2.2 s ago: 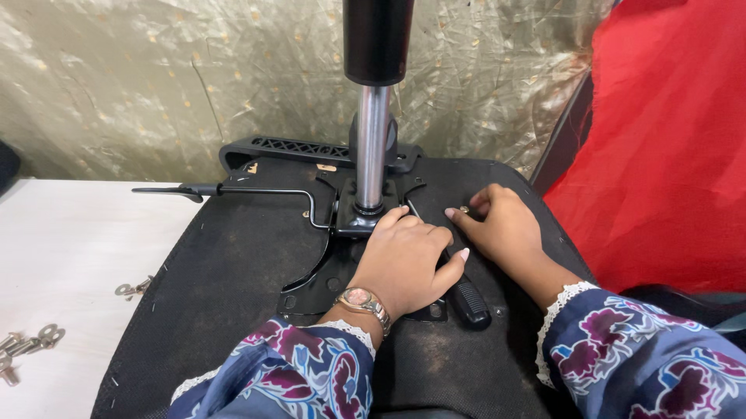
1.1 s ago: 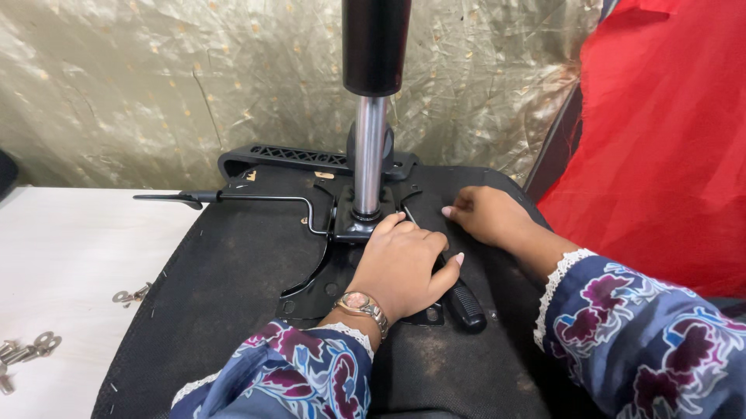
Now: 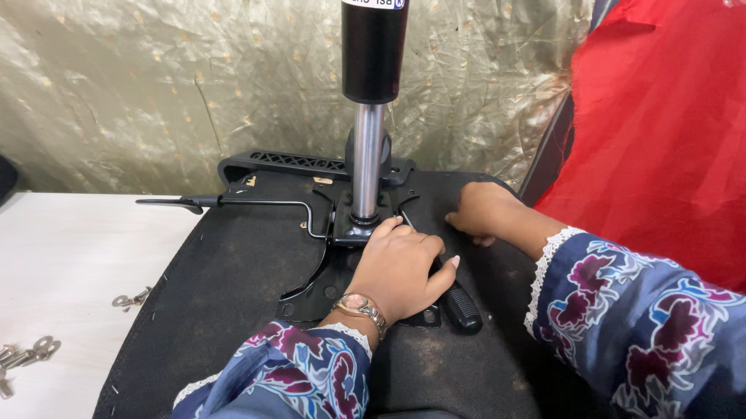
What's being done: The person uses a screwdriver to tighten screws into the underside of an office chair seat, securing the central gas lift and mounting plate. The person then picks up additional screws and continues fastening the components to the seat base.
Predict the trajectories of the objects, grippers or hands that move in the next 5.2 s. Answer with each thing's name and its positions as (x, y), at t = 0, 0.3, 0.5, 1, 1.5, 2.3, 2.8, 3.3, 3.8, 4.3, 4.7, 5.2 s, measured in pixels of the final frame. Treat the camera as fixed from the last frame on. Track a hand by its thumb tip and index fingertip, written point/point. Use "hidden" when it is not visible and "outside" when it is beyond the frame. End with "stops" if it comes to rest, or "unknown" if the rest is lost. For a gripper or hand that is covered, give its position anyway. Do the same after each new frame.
black-handled screwdriver: (446, 284) (446, 284) (446, 284) (446, 284) (446, 284) (388, 279) (270, 301) (251, 295) (229, 284) (227, 264) (240, 244) (272, 176)
short silver screw: hidden hidden hidden (445, 229) (394, 241) (295, 264) (153, 270) (116, 295) (115, 294) (109, 295) stops
left hand: (455, 262)/(432, 262) (455, 262)/(433, 262) (455, 262)/(433, 261) (451, 246)/(438, 208) (430, 235)/(424, 241) (298, 247)/(294, 262) (163, 256)/(169, 267) (138, 298)/(124, 285) (143, 288)/(129, 286) (156, 239)/(128, 190) (197, 237)/(197, 212) (244, 233)/(248, 210)
right hand: (450, 220)/(472, 234) (445, 224)/(464, 224) (454, 226)/(466, 222) (461, 230)/(452, 222) (440, 244)/(434, 242) (395, 263)/(390, 262) (273, 296)/(292, 292) (255, 291)/(283, 278) (231, 290)/(266, 271) (254, 263)/(261, 258) (272, 223)/(285, 228) (302, 155)/(322, 143)

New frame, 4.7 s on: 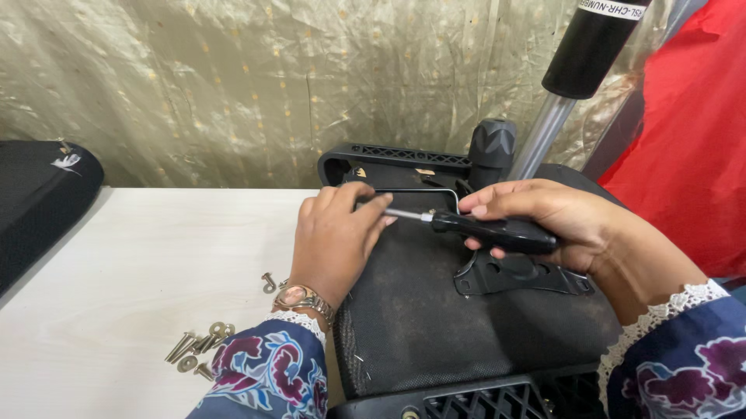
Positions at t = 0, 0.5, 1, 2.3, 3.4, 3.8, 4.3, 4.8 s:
black-handled screwdriver: (457, 223) (473, 165) (476, 158) (470, 143) (461, 142) (449, 140) (447, 140) (441, 136)
left hand: (388, 221)/(385, 198) (416, 218)/(407, 197) (412, 237)/(402, 187) (404, 228)/(406, 183) stops
right hand: (475, 205)/(463, 211) (492, 146)/(497, 136) (481, 148)/(504, 130) (471, 124)/(496, 115) (448, 119)/(461, 109) (431, 96)/(444, 108) (425, 102)/(438, 112) (424, 127)/(424, 110)

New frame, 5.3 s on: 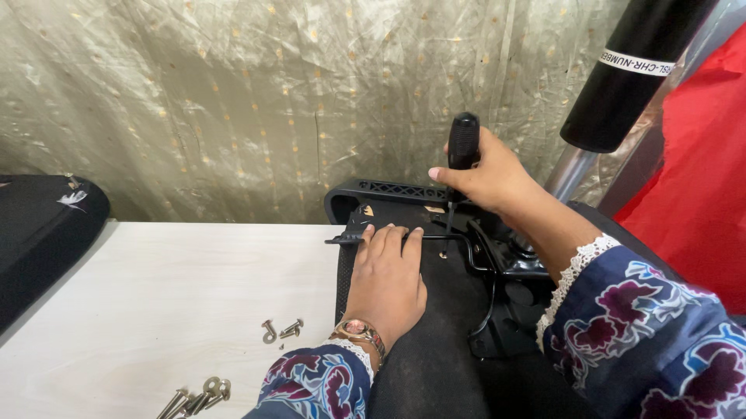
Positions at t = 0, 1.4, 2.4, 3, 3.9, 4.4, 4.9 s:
right hand: (436, 174)/(453, 150) (445, 177)/(455, 160) (450, 180)/(469, 155) (456, 180)/(469, 155) (452, 181)/(466, 159) (448, 187)/(467, 169) (450, 177)/(461, 163)

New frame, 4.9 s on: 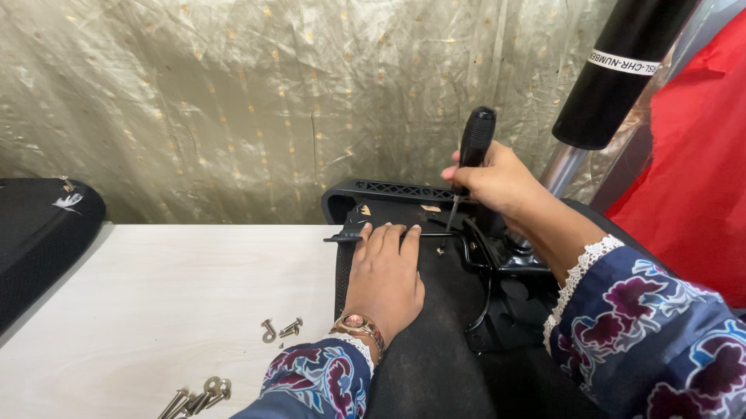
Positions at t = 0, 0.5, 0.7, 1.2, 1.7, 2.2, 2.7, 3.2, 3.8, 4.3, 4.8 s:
black-handled screwdriver: (464, 176) (464, 179) (461, 175) (470, 176) (468, 178) (484, 176) (451, 299) (428, 315) (434, 323) stops
left hand: (414, 271)/(415, 226) (413, 271)/(414, 226) (413, 272)/(414, 227) (413, 272)/(414, 226) (413, 271)/(413, 226) (411, 272)/(412, 228) (409, 271)/(414, 229) (408, 267)/(416, 246) (452, 295)/(438, 286) (441, 291)/(421, 279) (439, 290)/(422, 274)
right hand: (446, 176)/(457, 162) (442, 178)/(458, 166) (448, 176)/(455, 153) (454, 178)/(460, 159) (448, 181)/(460, 166) (474, 175)/(490, 145) (429, 305)/(441, 290) (434, 337)/(410, 322) (446, 215)/(450, 207) (437, 251)/(445, 238) (440, 253)/(442, 231)

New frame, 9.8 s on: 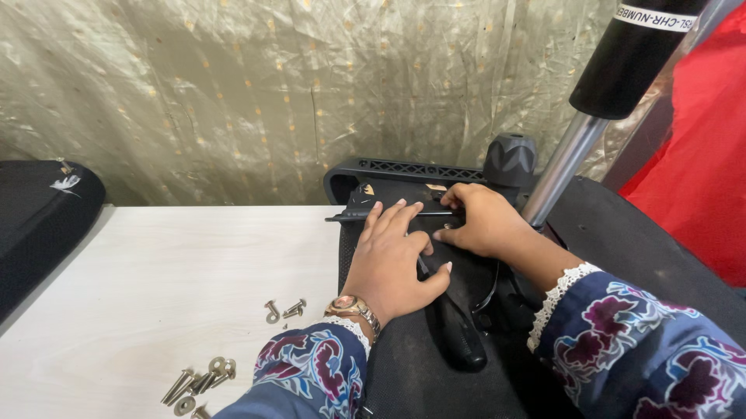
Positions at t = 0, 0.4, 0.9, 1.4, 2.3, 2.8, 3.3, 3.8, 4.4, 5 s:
short silver screw: (446, 227) (447, 229) (448, 228) (448, 231) (449, 232) (441, 226) (432, 219) (422, 211) (435, 256) (314, 247)
left hand: (445, 269)/(423, 258) (445, 270)/(422, 259) (445, 268)/(423, 258) (447, 268)/(424, 258) (446, 269)/(423, 259) (445, 270)/(425, 258) (446, 271)/(424, 260) (433, 242)/(416, 208) (434, 263)/(429, 264) (316, 255)/(312, 252)
right hand: (442, 231)/(448, 207) (455, 236)/(450, 199) (438, 214)/(459, 215) (441, 227)/(462, 227) (440, 230)/(449, 230) (440, 231)/(457, 227) (448, 224)/(444, 223) (431, 203)/(433, 201) (440, 248)/(447, 251) (439, 250)/(448, 261)

